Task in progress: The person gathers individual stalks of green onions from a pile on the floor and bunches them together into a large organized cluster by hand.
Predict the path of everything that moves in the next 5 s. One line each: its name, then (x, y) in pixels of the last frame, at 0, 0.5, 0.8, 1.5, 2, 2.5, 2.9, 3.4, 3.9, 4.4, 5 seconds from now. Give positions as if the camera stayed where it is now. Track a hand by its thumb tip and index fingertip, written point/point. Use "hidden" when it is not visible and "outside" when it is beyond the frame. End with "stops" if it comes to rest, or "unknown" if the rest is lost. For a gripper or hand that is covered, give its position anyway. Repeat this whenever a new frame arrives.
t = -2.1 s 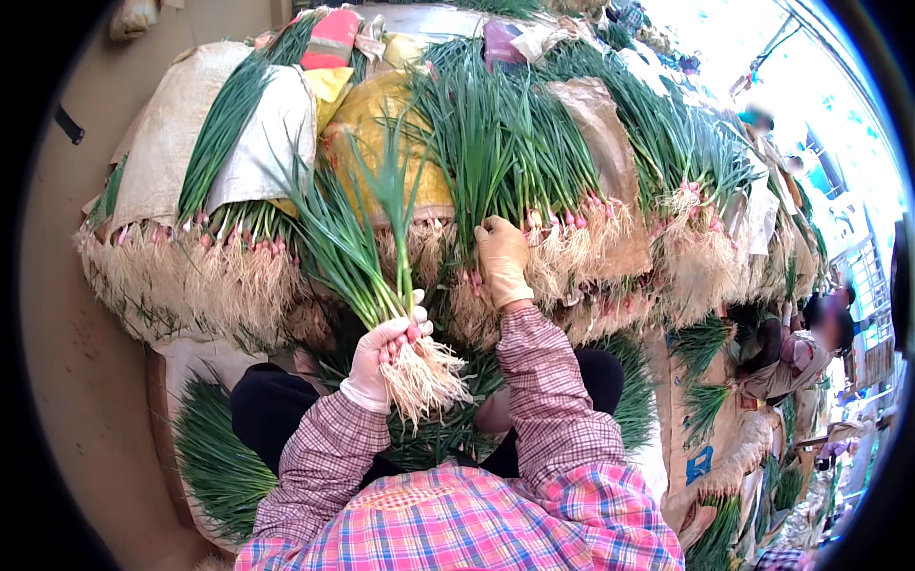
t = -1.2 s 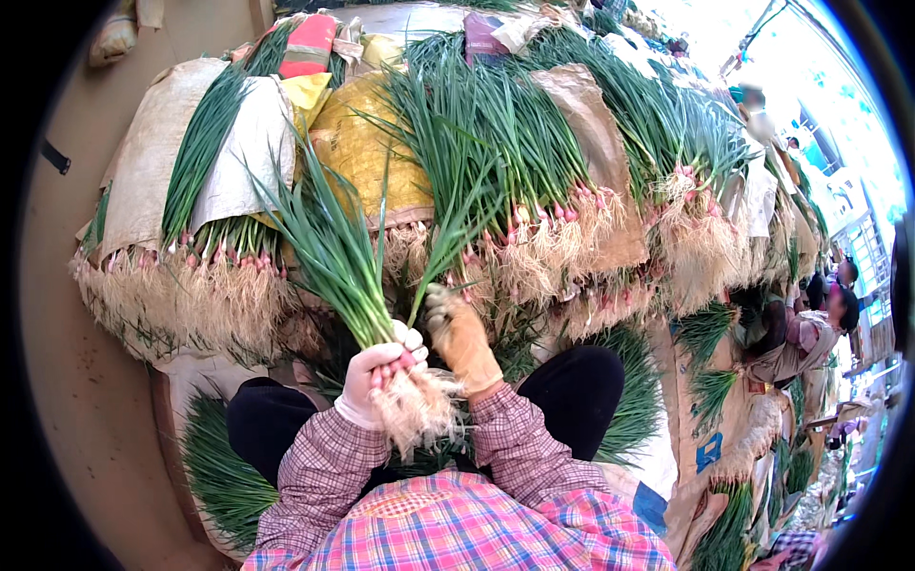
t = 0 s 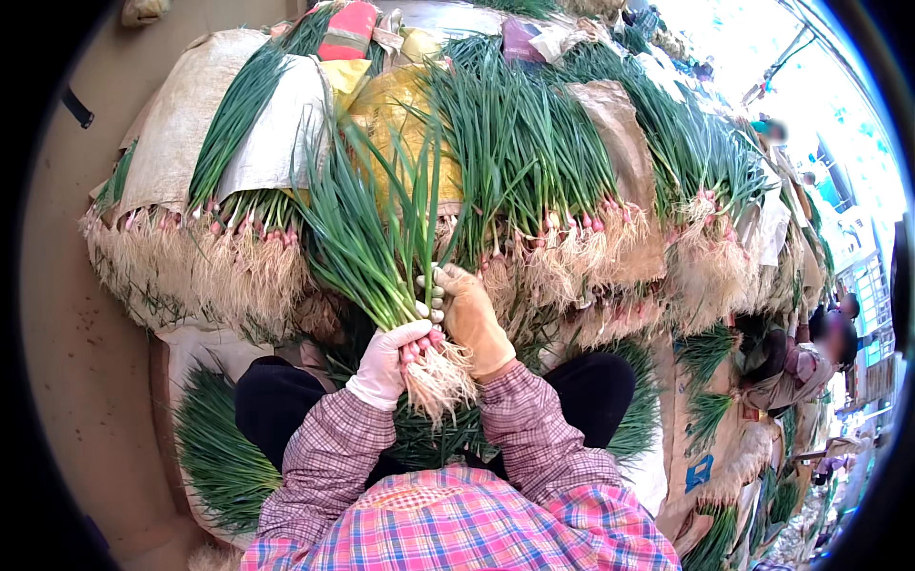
green onion stalk: hidden hidden hidden hidden hidden hidden hidden (482, 231) (496, 235) (468, 242) (635, 188)
left hand: (424, 320)/(429, 310) (413, 323)/(418, 300) (415, 317)/(418, 290) (420, 317)/(425, 295) (415, 318)/(420, 302) (437, 332)/(443, 321) (423, 326)/(431, 317) (411, 313)/(414, 294) (417, 317)/(427, 310) (426, 321)/(436, 324) (419, 323)/(426, 309)
right hand: (438, 266)/(432, 267) (444, 287)/(443, 278) (466, 261)/(462, 259) (497, 265)/(491, 266) (605, 316)/(613, 305) (468, 297)/(469, 299) (459, 279)/(454, 290) (466, 303)/(464, 303) (469, 304)/(466, 294) (452, 294)/(440, 292) (637, 259)/(635, 248)

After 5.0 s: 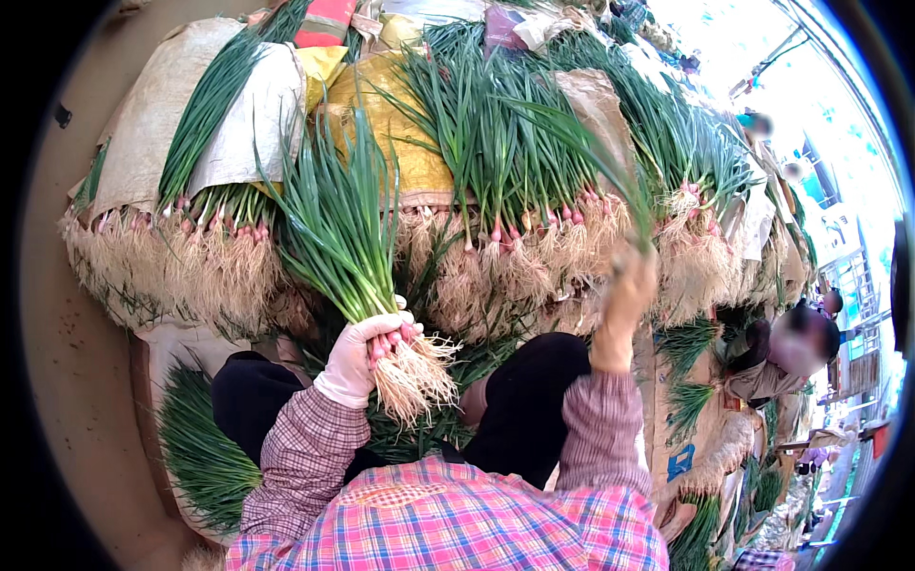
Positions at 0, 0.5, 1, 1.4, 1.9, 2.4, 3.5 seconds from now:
left hand: (391, 319)/(398, 304) (395, 308)/(402, 287) (407, 323)/(414, 322) (385, 311)/(399, 294) (407, 322)/(418, 309) (384, 315)/(400, 283) (398, 325)/(416, 307)
right hand: (616, 251)/(614, 239) (529, 235)/(542, 235) (416, 284)/(418, 281) (464, 254)/(474, 251) (426, 275)/(427, 271) (456, 245)/(470, 240) (432, 290)/(436, 281)

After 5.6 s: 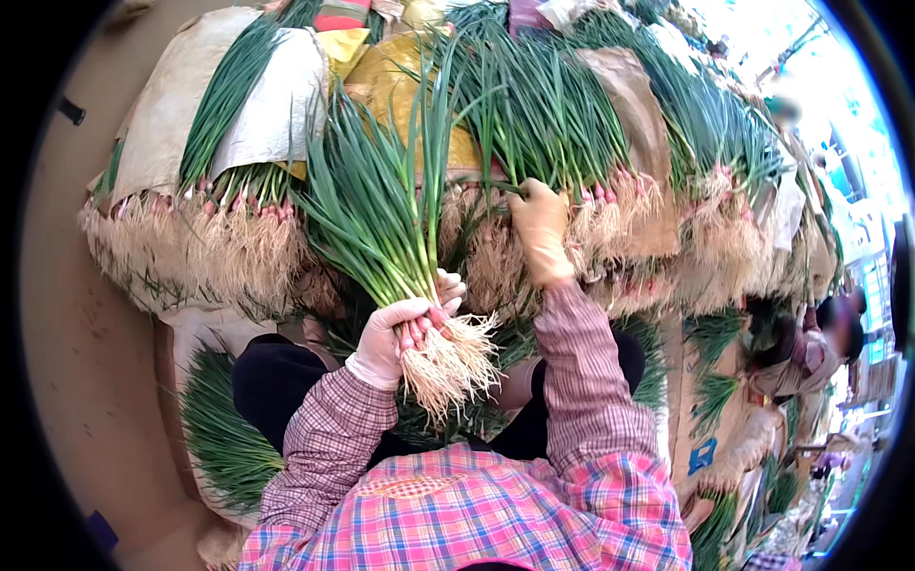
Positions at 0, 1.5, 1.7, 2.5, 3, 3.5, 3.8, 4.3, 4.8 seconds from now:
bunch of green onions: (395, 257) (386, 266) (367, 260) (393, 238) (403, 246) (420, 232) (408, 223) (422, 213) (399, 233)
left hand: (423, 301)/(447, 268) (411, 313)/(429, 295) (386, 311)/(410, 282) (408, 288)/(435, 252) (432, 296)/(450, 279) (420, 287)/(439, 278) (396, 285)/(420, 274) (403, 281)/(423, 271) (408, 286)/(428, 271)
right hand: (517, 192)/(522, 197) (447, 245)/(437, 245) (480, 226)/(490, 222) (639, 317)/(639, 315) (486, 257)/(479, 259) (454, 225)/(447, 228) (603, 319)/(609, 295) (584, 362)/(595, 385) (613, 314)/(610, 309)

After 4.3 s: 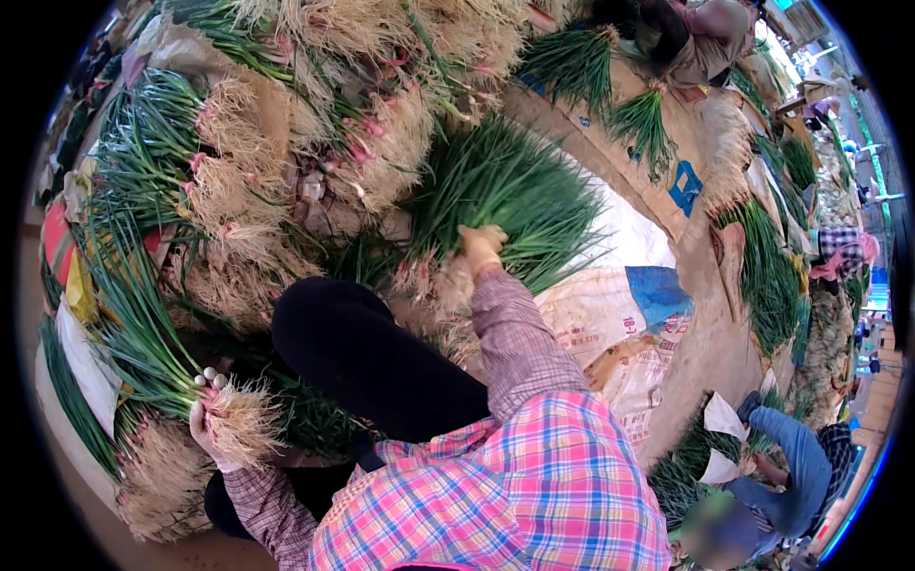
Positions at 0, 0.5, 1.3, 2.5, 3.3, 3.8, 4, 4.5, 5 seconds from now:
bunch of green onions: (157, 357) (163, 384) (163, 403) (188, 381) (201, 358) (192, 358) (190, 353) (208, 359) (179, 376)
left hand: (198, 402)/(202, 377) (199, 405)/(198, 379) (190, 421)/(183, 376) (224, 401)/(231, 377) (248, 372)/(256, 357) (229, 361)/(234, 342) (239, 357)/(245, 344) (252, 370)/(261, 358) (223, 396)/(219, 353)
right hand: (462, 223)/(500, 227) (367, 201)/(370, 193) (217, 166)/(227, 157) (201, 315)/(208, 319) (237, 304)/(233, 294) (207, 391)/(198, 380) (205, 383)/(203, 375) (177, 300)/(184, 300) (217, 195)/(226, 175)

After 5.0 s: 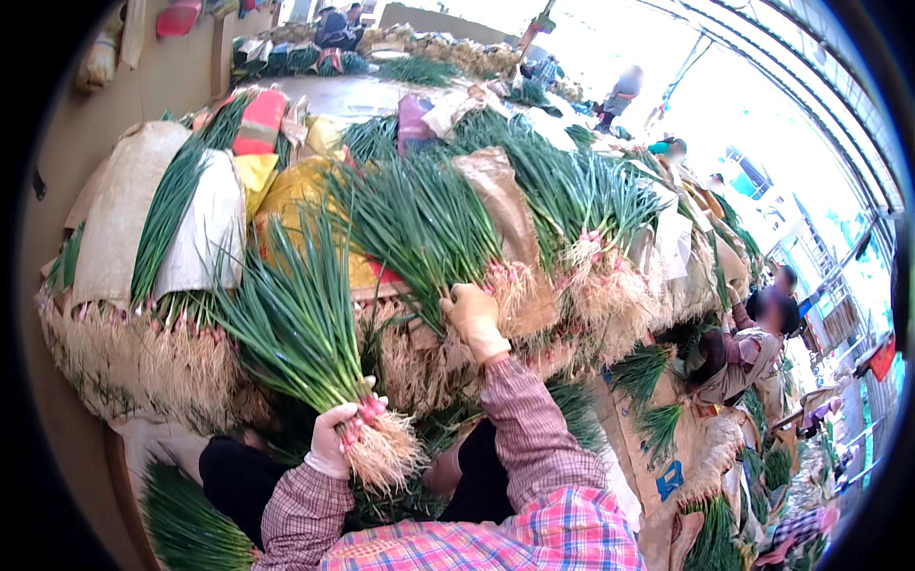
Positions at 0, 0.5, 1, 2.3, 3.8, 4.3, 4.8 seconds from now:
left hand: (351, 408)/(369, 383) (363, 411)/(383, 402) (359, 414)/(380, 398) (352, 413)/(372, 395) (347, 407)/(365, 389) (352, 414)/(371, 404) (324, 412)/(345, 380)
right hand: (443, 299)/(457, 295) (380, 365)/(377, 360) (423, 330)/(416, 333) (362, 367)/(361, 362) (375, 357)/(372, 357) (367, 357)/(367, 366) (522, 379)/(528, 372)

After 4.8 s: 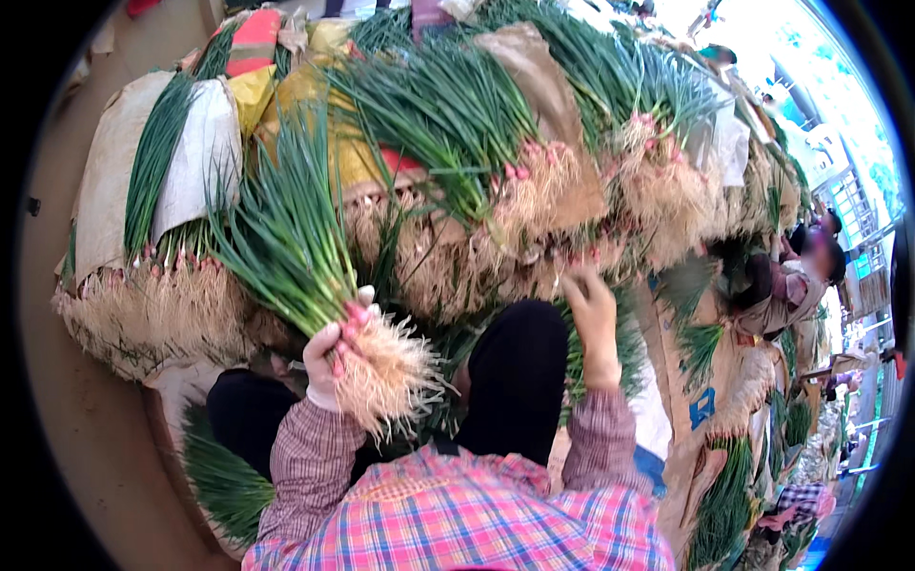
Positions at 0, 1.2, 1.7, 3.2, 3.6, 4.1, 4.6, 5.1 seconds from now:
bunch of green onions: (315, 278) (335, 295) (313, 287) (347, 294) (343, 294) (342, 297) (340, 294) (314, 292)
left hand: (335, 329)/(360, 287) (373, 341)/(391, 333) (342, 322)/(363, 288) (381, 325)/(402, 318) (372, 324)/(390, 319) (379, 332)/(396, 328) (364, 333)/(381, 333) (332, 339)/(354, 293)
right hand: (567, 280)/(573, 272) (392, 277)/(389, 269) (504, 227)/(516, 229) (429, 246)/(426, 246) (428, 258)/(418, 260) (407, 259)/(402, 257) (413, 270)/(398, 278) (463, 231)/(471, 226)

